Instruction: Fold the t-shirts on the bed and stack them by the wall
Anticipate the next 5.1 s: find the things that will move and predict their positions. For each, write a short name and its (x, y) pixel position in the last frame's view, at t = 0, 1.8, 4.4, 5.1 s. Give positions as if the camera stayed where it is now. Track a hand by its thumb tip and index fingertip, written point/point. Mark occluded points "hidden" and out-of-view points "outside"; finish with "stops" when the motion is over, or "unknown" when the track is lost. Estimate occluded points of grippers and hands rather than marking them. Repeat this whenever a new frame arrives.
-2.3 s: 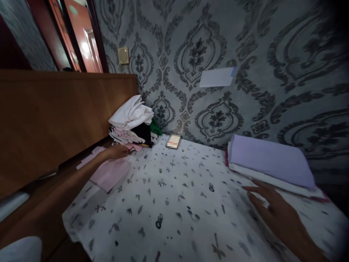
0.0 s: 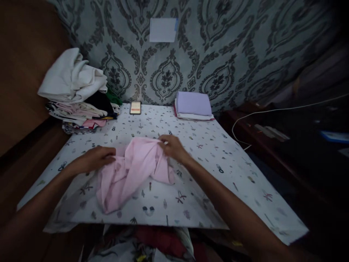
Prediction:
pink cartoon-print t-shirt: (135, 169) (157, 152) (152, 159) (172, 162)
left hand: (113, 156)/(111, 158) (135, 191)/(134, 188) unknown
right hand: (161, 142)/(159, 144) (179, 157)/(170, 158) (213, 153)/(215, 159) (227, 161)/(233, 170)

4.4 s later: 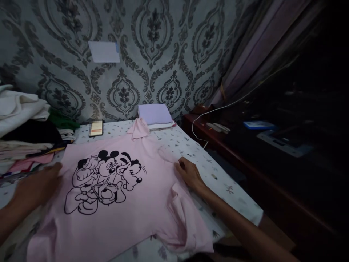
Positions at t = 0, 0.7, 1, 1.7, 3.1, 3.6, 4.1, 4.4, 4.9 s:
pink cartoon-print t-shirt: (115, 191) (131, 190) (137, 187) (129, 186) (133, 196) (136, 195) (134, 195) (132, 197) (131, 195)
right hand: (176, 163)/(179, 168) (188, 169)/(195, 177) (197, 172)/(197, 175) (196, 217)/(192, 207) (203, 204)/(198, 203) (195, 178)/(199, 183) (196, 195)/(195, 185) (168, 188)/(164, 177) (146, 185)/(141, 174)

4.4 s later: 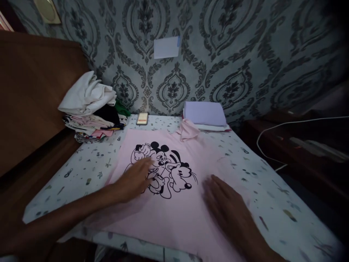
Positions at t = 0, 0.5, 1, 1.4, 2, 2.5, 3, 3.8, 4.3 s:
pink cartoon-print t-shirt: (166, 186) (164, 185) (164, 179) (162, 177) (166, 175) (167, 177) (167, 176) (169, 175) (170, 174)
left hand: (152, 179)/(154, 163) (126, 144)/(123, 138) (127, 136)/(126, 133) (136, 129)/(136, 128) (151, 133)/(153, 130) (194, 141)/(197, 137) (196, 141)/(197, 135) (196, 110)/(196, 113) (197, 115)/(198, 115)
right hand: (209, 195)/(205, 182) (181, 182)/(177, 169) (198, 135)/(195, 133) (189, 128)/(185, 123) (207, 117)/(204, 118) (211, 141)/(213, 142) (223, 146)/(218, 146) (205, 145)/(202, 141) (196, 144)/(192, 143)

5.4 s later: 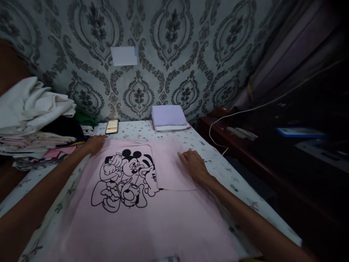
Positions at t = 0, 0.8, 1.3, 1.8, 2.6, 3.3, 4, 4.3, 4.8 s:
pink cartoon-print t-shirt: (145, 195) (134, 200) (134, 210) (135, 204) (144, 205) (136, 201) (146, 214) (144, 211) (143, 211)
right hand: (180, 154)/(181, 159) (195, 164)/(200, 168) (215, 220)/(217, 219) (187, 147)/(188, 153) (173, 159)/(170, 150) (187, 156)/(181, 154) (191, 152)/(183, 161) (185, 162)/(184, 162) (184, 154)/(186, 157)

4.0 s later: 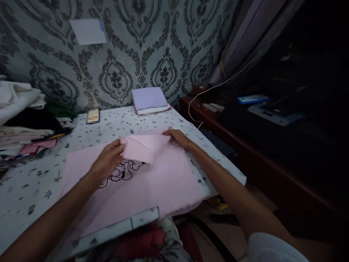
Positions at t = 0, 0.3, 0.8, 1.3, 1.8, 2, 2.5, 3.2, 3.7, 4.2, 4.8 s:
left hand: (129, 146)/(129, 145) (114, 146)/(111, 145) (114, 162)/(111, 144) (116, 152)/(116, 149) (113, 143)/(108, 139) (112, 145)/(107, 138) (115, 152)/(113, 143) (136, 156)/(139, 155) (142, 155)/(144, 154) (151, 155)/(147, 154) (149, 154)/(148, 156)
right hand: (168, 128)/(163, 137) (164, 138)/(164, 138) (164, 131)/(166, 134) (164, 136)/(164, 136) (165, 132)/(163, 133) (165, 132)/(163, 133) (158, 139)/(155, 140) (161, 140)/(156, 140) (162, 140)/(154, 137) (165, 135)/(161, 133) (164, 132)/(160, 129)

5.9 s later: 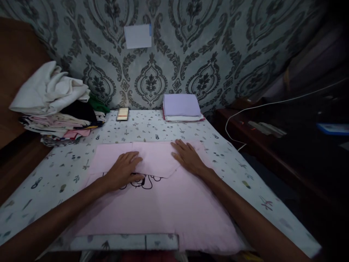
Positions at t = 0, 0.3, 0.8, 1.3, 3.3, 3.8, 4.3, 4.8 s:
pink cartoon-print t-shirt: (153, 191) (152, 191) (152, 191) (145, 191) (137, 163) (138, 163) (145, 162) (151, 161)
left hand: (142, 174)/(142, 160) (126, 168)/(133, 172) (135, 152)/(138, 151) (142, 160)/(146, 152) unknown
right hand: (172, 153)/(170, 144) (173, 154)/(170, 145) (168, 159)/(165, 148) (166, 181)/(156, 176) (208, 155)/(207, 162) (212, 166)/(210, 169) (210, 166)/(209, 164) (207, 167)/(208, 165)

